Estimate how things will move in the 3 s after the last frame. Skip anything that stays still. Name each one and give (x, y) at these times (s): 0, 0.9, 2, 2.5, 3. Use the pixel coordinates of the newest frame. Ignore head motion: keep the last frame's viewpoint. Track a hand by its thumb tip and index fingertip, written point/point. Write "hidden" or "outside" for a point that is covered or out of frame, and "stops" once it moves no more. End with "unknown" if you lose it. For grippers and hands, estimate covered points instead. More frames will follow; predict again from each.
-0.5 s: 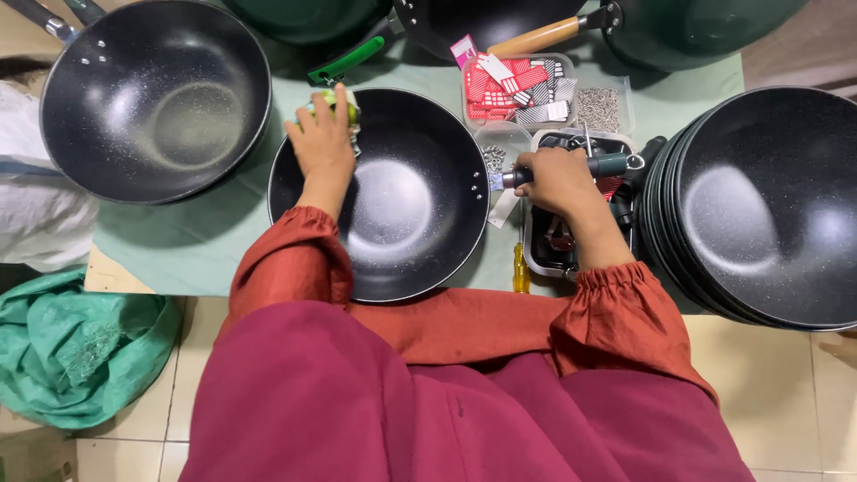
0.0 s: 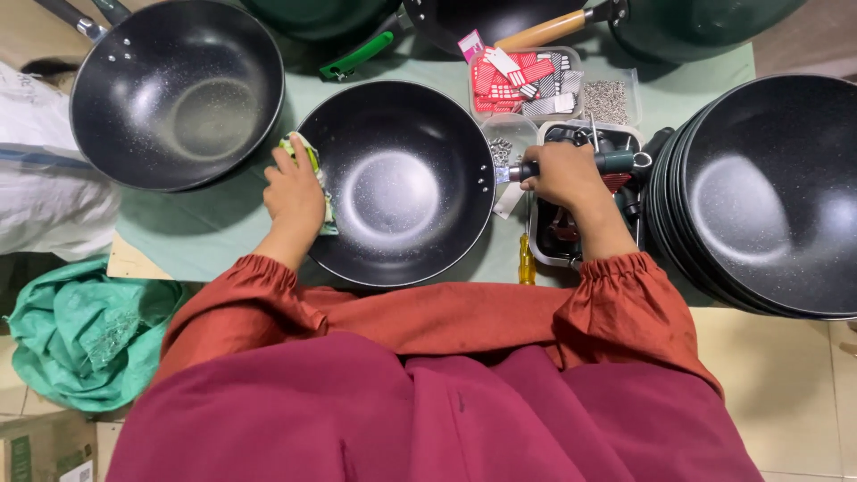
black wok with dark green handle: (392, 183) (392, 180) (384, 176) stops
green and yellow patterned cloth: (309, 167) (452, 214) (496, 147) (565, 142) (653, 137)
left hand: (302, 168)/(292, 137) (467, 245)/(456, 223) (516, 175)/(513, 152) (595, 178)/(592, 132) (648, 145)/(646, 126)
right hand: (526, 185)/(526, 166) (607, 188)/(623, 154) (634, 149)/(652, 142) (718, 152)/(651, 134) (716, 146)/(644, 129)

